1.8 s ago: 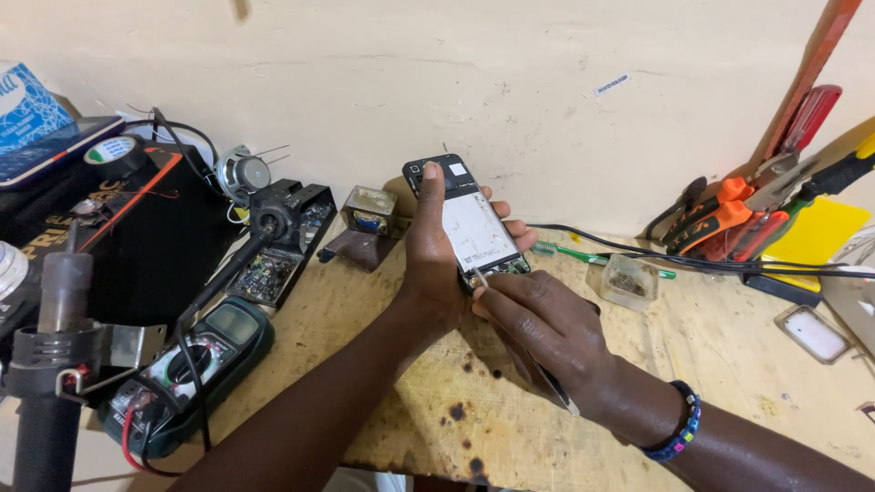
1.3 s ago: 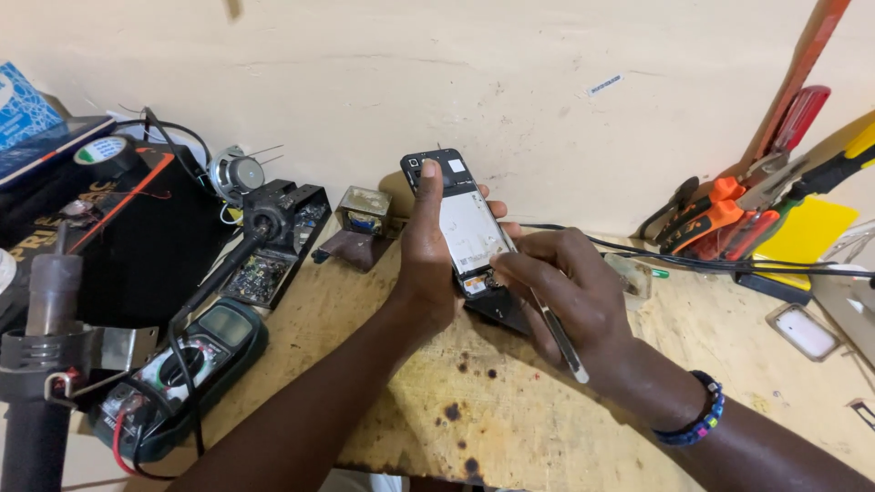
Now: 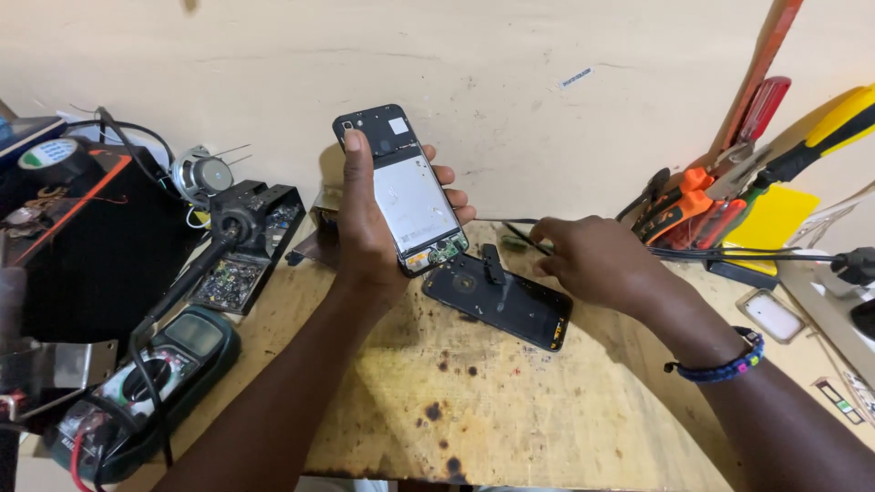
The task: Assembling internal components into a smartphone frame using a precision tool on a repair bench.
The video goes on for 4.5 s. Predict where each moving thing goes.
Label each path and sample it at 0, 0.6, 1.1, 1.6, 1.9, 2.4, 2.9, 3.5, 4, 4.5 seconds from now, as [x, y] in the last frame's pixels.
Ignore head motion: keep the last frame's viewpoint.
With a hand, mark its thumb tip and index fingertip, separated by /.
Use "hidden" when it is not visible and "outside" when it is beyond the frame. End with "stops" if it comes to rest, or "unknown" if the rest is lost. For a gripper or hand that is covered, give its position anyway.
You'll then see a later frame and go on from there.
opened smartphone with silver battery bay: [403, 191] [406, 194] [412, 196] [410, 198] [421, 202] stops
metal tweezers: [535, 245] [524, 251] [493, 249] stops
small black plastic speaker cover: [492, 264] [492, 264] [488, 266] [465, 269] [445, 271] stops
left hand: [345, 141]/[432, 151] [348, 143]/[434, 153] [353, 141]/[439, 161] [346, 143]/[434, 167] [361, 148]/[445, 174] [366, 149]/[450, 171] stops
right hand: [543, 263]/[536, 242] [539, 257]/[555, 267] [496, 279]/[517, 281] [525, 229]/[530, 209] [483, 272]/[474, 257] [470, 283]/[466, 263] [473, 280]/[471, 272] [469, 278]/[477, 279] [473, 288]/[468, 276] [477, 288]/[470, 268]

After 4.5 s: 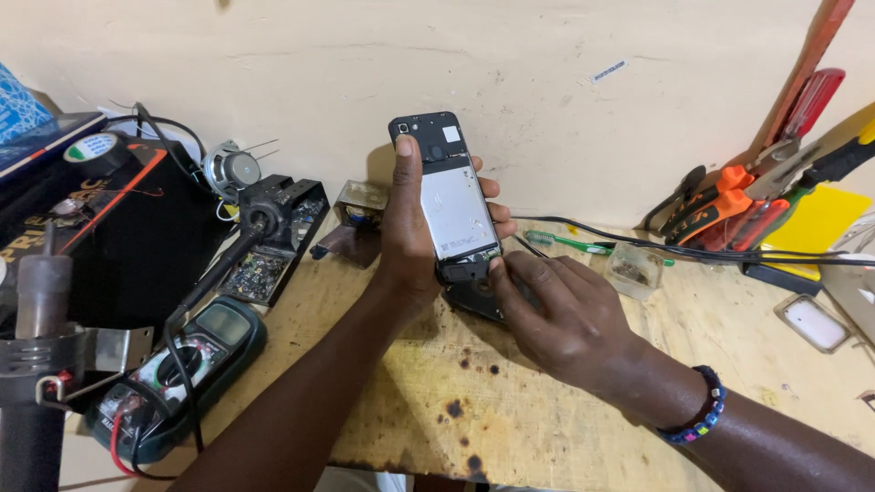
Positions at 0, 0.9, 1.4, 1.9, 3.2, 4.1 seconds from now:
opened smartphone with silver battery bay: [447, 195] [449, 198] [452, 200] [458, 201] [508, 175] [506, 179]
small black plastic speaker cover: [466, 271] [463, 269] [465, 270] [461, 277] [486, 253] [486, 253]
left hand: [395, 146]/[476, 165] [398, 145]/[481, 168] [401, 148]/[485, 168] [404, 151]/[507, 198] [465, 259]/[529, 166] [488, 257]/[528, 165]
right hand: [502, 287]/[495, 266] [480, 318]/[491, 266] [484, 316]/[490, 264] [477, 316]/[478, 268] [525, 273]/[510, 242] [522, 280]/[506, 244]

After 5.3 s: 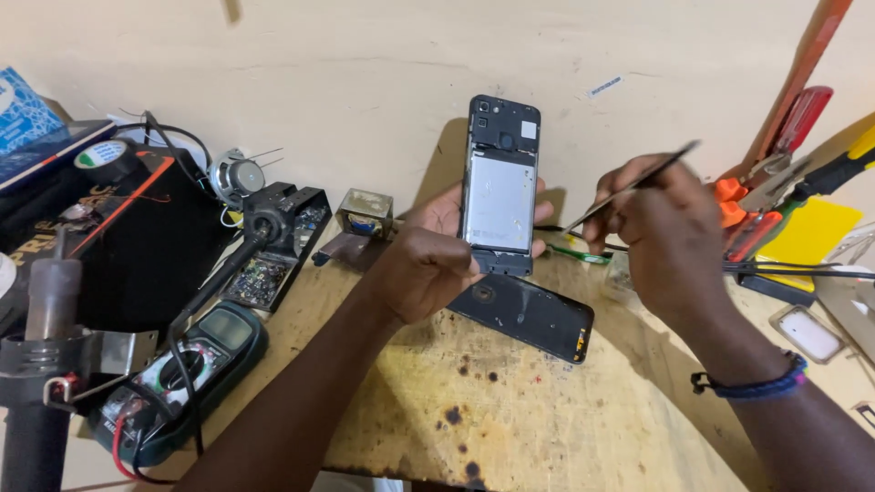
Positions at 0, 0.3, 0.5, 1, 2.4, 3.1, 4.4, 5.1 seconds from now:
opened smartphone with silver battery bay: [500, 186] [517, 200] [524, 202] [524, 203] stops
metal tweezers: [632, 187] [563, 226] [571, 235] [567, 234] [566, 231] [558, 231] [587, 220] [566, 230]
small black plastic speaker cover: [502, 264] [516, 279] [520, 286] stops
left hand: [486, 270]/[528, 177] [500, 272]/[541, 200] [500, 282]/[546, 200] [499, 279]/[543, 202] [505, 278]/[542, 207] [505, 287]/[524, 232] [506, 278]/[536, 201] [507, 284]/[541, 197]
right hand: [626, 208]/[616, 194] [569, 231]/[564, 222] [568, 246]/[566, 226] [564, 245]/[562, 230] [564, 238]/[561, 226] [556, 231]/[548, 228] [582, 222]/[584, 216] [559, 233]/[560, 221]

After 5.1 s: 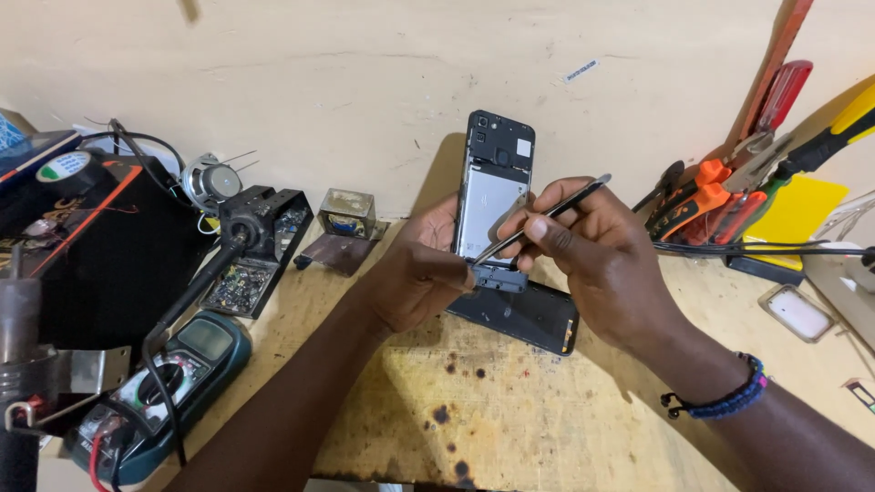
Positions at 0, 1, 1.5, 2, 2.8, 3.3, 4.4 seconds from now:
opened smartphone with silver battery bay: [494, 200] [495, 204] [494, 203] [491, 202] [481, 197] [474, 186] [473, 189]
metal tweezers: [541, 220] [540, 221] [543, 217] [545, 217] [582, 191] [529, 262] [524, 268]
small black plastic speaker cover: [499, 279] [499, 282] [500, 278] [498, 275] [490, 269] [486, 260] [478, 259]
left hand: [482, 279]/[516, 188] [477, 282]/[522, 199] [479, 272]/[514, 199] [475, 274]/[514, 205] [469, 273]/[512, 192] [457, 271]/[497, 175] [459, 269]/[495, 179]
right hand: [535, 223]/[535, 211] [534, 219]/[538, 212] [537, 217]/[544, 214] [541, 215]/[548, 210] [578, 184]/[567, 194] [492, 281]/[495, 250] [514, 267]/[487, 256]

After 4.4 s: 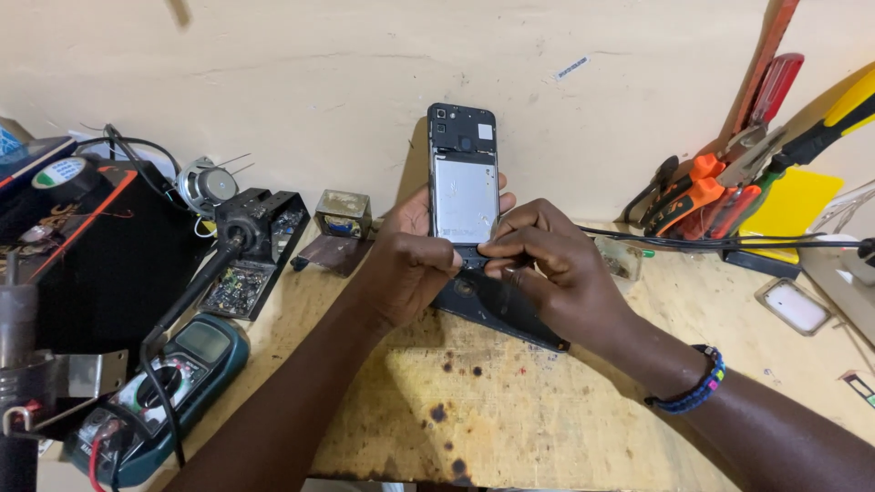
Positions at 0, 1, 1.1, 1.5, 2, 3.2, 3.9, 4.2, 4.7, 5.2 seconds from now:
metal tweezers: [517, 265] [518, 274] [516, 270] [528, 255] [525, 258] [525, 258] [528, 258] [526, 251] [588, 215] [557, 217]
left hand: [452, 267]/[487, 177] [461, 267]/[493, 172] [456, 268]/[489, 172] [463, 264]/[489, 175] [469, 258]/[493, 164] [478, 261]/[490, 164] [483, 263]/[493, 167] [464, 262]/[481, 159] [485, 254]/[486, 158] [495, 259]/[497, 168]
right hand: [508, 264]/[480, 253] [487, 265]/[484, 252] [485, 266]/[483, 251] [487, 265]/[488, 259] [494, 250]/[511, 250] [492, 255]/[516, 252] [497, 249]/[514, 257] [494, 249]/[505, 251] [612, 179]/[566, 217] [526, 239]/[540, 222]

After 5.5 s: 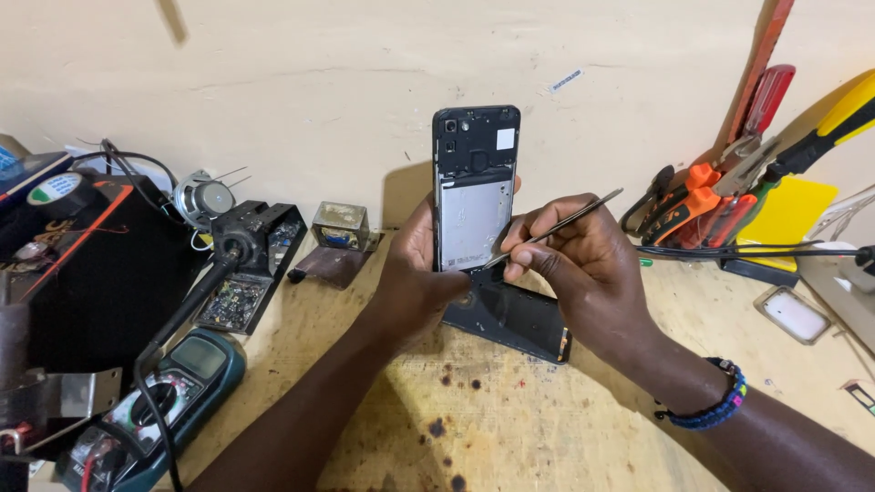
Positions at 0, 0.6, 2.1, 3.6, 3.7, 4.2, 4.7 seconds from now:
opened smartphone with silver battery bay: [474, 195] [455, 184] [455, 185] [443, 188] stops
metal tweezers: [552, 230] [537, 234] [527, 246] [518, 282] [522, 280] [551, 266] [539, 279]
small black plastic speaker cover: [481, 275] [474, 262] [476, 261] [467, 261] stops
left hand: [489, 274]/[492, 182] [466, 273]/[477, 169] [473, 268]/[479, 167] [445, 263]/[467, 161] [443, 267]/[467, 163] stops
right hand: [521, 251]/[535, 234] [520, 240]/[511, 238] [493, 255]/[509, 272] [521, 278]/[488, 235] [521, 275]/[486, 240] [506, 263]/[499, 244] [494, 275]/[487, 247]

